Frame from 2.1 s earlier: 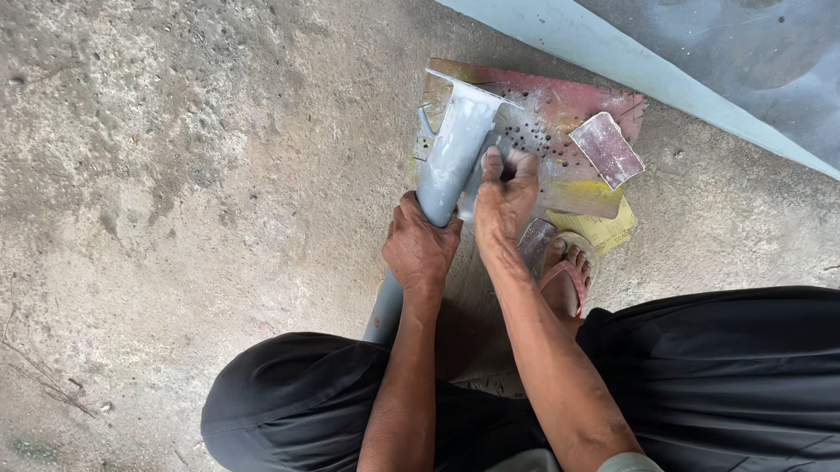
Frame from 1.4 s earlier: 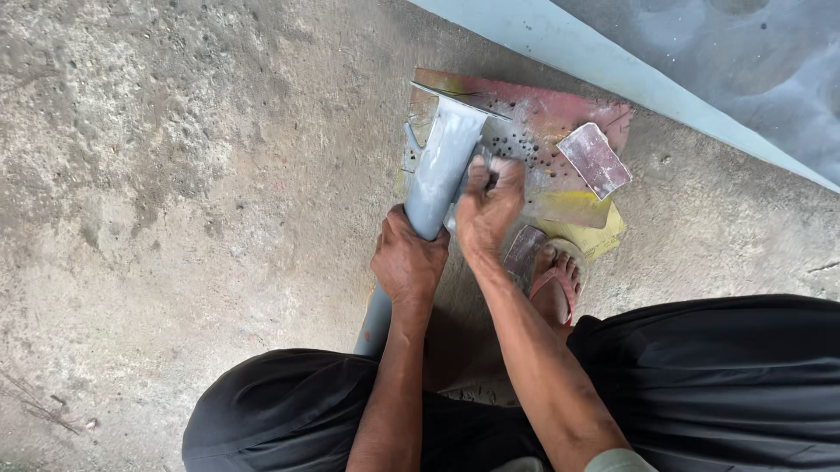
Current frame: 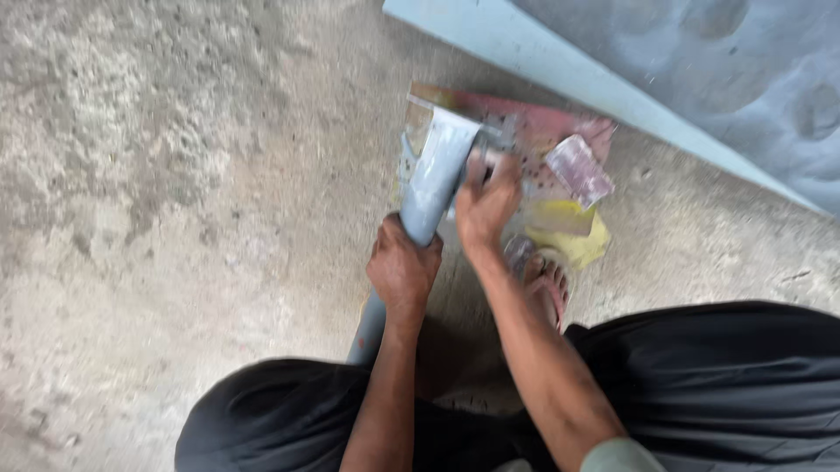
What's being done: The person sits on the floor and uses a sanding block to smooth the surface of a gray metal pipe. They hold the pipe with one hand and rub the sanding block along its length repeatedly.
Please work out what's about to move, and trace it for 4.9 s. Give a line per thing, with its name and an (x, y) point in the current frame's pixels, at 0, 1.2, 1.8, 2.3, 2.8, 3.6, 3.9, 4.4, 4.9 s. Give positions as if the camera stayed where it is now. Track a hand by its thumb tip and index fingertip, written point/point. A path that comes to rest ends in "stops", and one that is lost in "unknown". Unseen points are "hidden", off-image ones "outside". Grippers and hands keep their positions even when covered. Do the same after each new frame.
gray metal pipe with flange and hooks: (423, 214) (427, 198) (430, 193) (426, 188) (428, 194) (433, 206) (432, 205) (431, 202) (437, 188)
folded gray sandpaper: (486, 157) (493, 134) (495, 138) (476, 168) (493, 136) (505, 147) (497, 153) (494, 162) (483, 158)
left hand: (435, 234)/(402, 220) (437, 222)/(404, 207) (433, 220)/(402, 199) (430, 223)/(403, 202) (435, 224)/(405, 204) stops
right hand: (472, 158)/(478, 165) (480, 141)/(491, 147) (481, 136)/(489, 143) (473, 138)/(480, 149) (486, 133)/(491, 137) (494, 149)/(493, 159) (490, 149)/(493, 157) (475, 169)/(503, 159) (468, 166)/(488, 154)

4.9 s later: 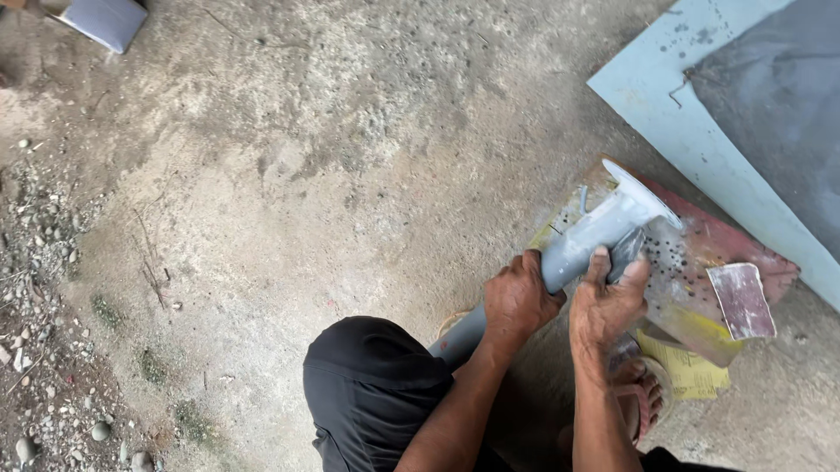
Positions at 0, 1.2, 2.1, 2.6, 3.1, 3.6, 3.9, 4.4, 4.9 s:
gray metal pipe with flange and hooks: (563, 261) (567, 253) (568, 251) (556, 265) (548, 269) (549, 268) (542, 265) (533, 263) (530, 265)
folded gray sandpaper: (622, 254) (649, 236) (650, 230) (605, 269) (619, 255) (619, 278) (609, 260) (604, 245) (613, 247)
left hand: (555, 292)/(534, 262) (562, 291)/(534, 257) (559, 289)/(535, 259) (555, 291)/(534, 260) (559, 290)/(531, 264) (551, 290)/(531, 261) (553, 286)/(527, 260) (543, 287)/(516, 257) (540, 286)/(513, 257)
right hand: (605, 255)/(628, 253) (620, 255)/(641, 246) (618, 239)/(633, 247) (594, 279)/(607, 272) (612, 253)/(620, 249) (605, 278)/(617, 267) (605, 255)/(630, 238) (587, 258)/(596, 251) (598, 253)/(618, 236)

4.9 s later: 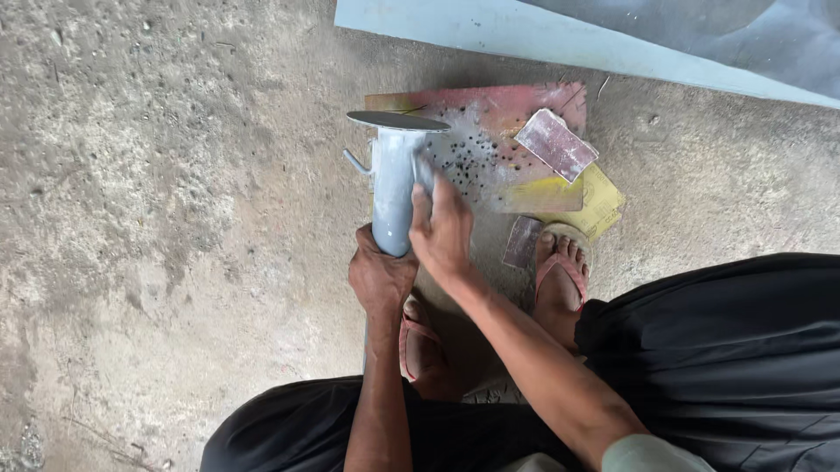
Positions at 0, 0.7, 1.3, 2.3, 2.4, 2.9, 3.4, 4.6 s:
gray metal pipe with flange and hooks: (392, 226) (390, 227) (390, 228) (399, 219) (400, 218) (399, 216) (397, 200) (398, 218)
folded gray sandpaper: (424, 173) (419, 221) (410, 202) (454, 204) (451, 209) (456, 200) (450, 222) (483, 191)
left hand: (412, 238)/(376, 229) (411, 236)/(379, 231) (409, 236)/(378, 229) (416, 240)/(382, 225) (415, 240)/(384, 225) (426, 231)/(370, 204) (433, 240)/(419, 214) (421, 225)/(369, 205)
right hand: (416, 188)/(422, 160) (422, 228)/(423, 194) (409, 209)/(411, 178) (441, 221)/(450, 198) (436, 226)/(441, 206) (455, 224)/(467, 197) (437, 233)/(453, 199) (466, 196)/(474, 182)

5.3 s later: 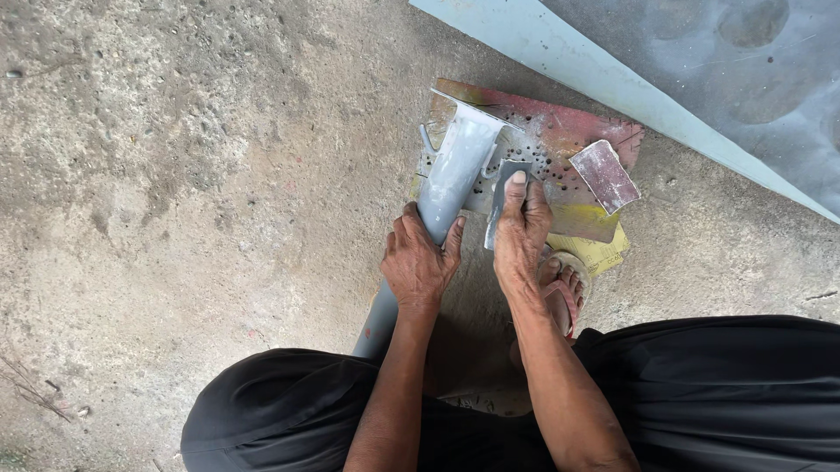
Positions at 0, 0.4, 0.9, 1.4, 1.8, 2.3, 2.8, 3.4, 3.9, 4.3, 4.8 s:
folded gray sandpaper: (507, 191) (502, 179) (509, 176) (499, 178) (495, 174) (494, 178) (494, 179) (499, 166) (501, 167) (501, 159) (492, 182)
left hand: (461, 220)/(411, 206) (463, 220)/(412, 207) (462, 220)/(410, 206) (456, 221)/(412, 203) (443, 218)/(410, 206) stops
right hand: (517, 175)/(503, 188) (488, 178)/(496, 172) (499, 169)/(505, 177) (492, 167)/(492, 178) (490, 166)/(494, 174) (484, 174)/(487, 174) (483, 165)/(492, 167) (483, 160)/(495, 177) (485, 159)/(492, 173) (487, 153)/(493, 182) (484, 163)/(484, 170)

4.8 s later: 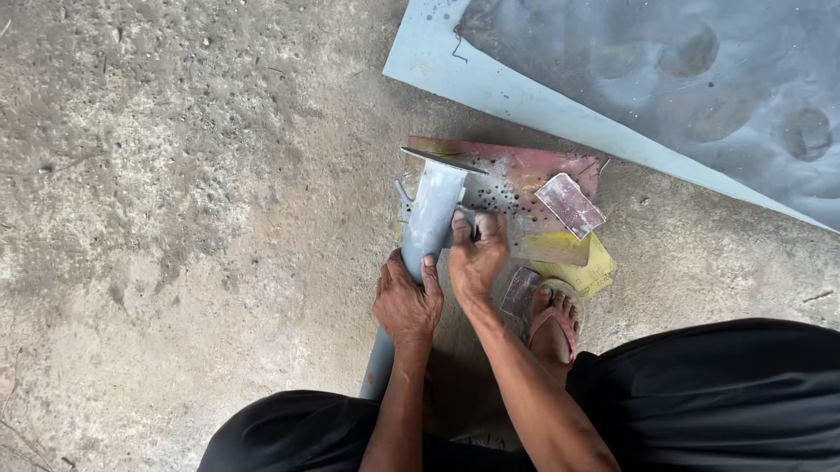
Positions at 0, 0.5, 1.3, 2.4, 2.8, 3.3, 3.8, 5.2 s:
gray metal pipe with flange and hooks: (421, 248) (419, 250) (421, 252) (420, 246) (421, 237) (421, 235) (419, 234) (422, 228)
folded gray sandpaper: (470, 222) (469, 221) (469, 220) (469, 218) (474, 203) stops
right hand: (460, 205)/(462, 212) (462, 211)/(466, 224) (466, 219)/(468, 221) (452, 218)/(482, 202) (460, 215)/(488, 182) (451, 217)/(478, 198) (454, 215)/(479, 191) (466, 206)/(488, 181)

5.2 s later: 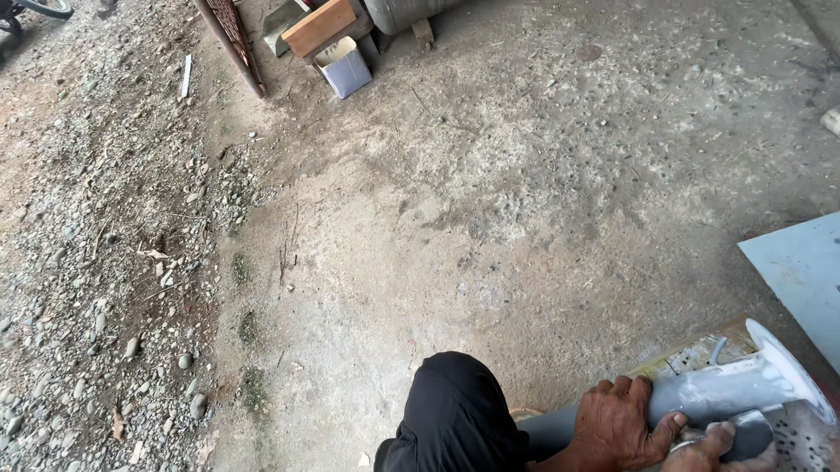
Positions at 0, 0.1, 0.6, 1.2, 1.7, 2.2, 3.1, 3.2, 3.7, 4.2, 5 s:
gray metal pipe with flange and hooks: (676, 397) (676, 398) (675, 397) (674, 398) (659, 402) (654, 404) (656, 408) (654, 406) (651, 403) (646, 402) (654, 405)
folded gray sandpaper: (745, 435) (754, 432) (758, 429) (754, 429) (751, 427) (694, 443) (718, 440) (716, 440) (704, 429) (721, 422) (727, 422)
left hand: (682, 425)/(640, 396) (680, 423)/(638, 397) (681, 420)/(642, 390) (675, 418)/(640, 390) (660, 412)/(636, 384) stops
right hand: (732, 425)/(783, 431) (732, 419)/(780, 426) (728, 425)/(776, 440) (728, 417)/(782, 431) (722, 419)/(780, 433) (687, 435)/(728, 436) (692, 427)/(700, 429) (694, 423)/(694, 422) (692, 418)/(682, 411) (707, 414)/(699, 414) (710, 416)/(697, 420)

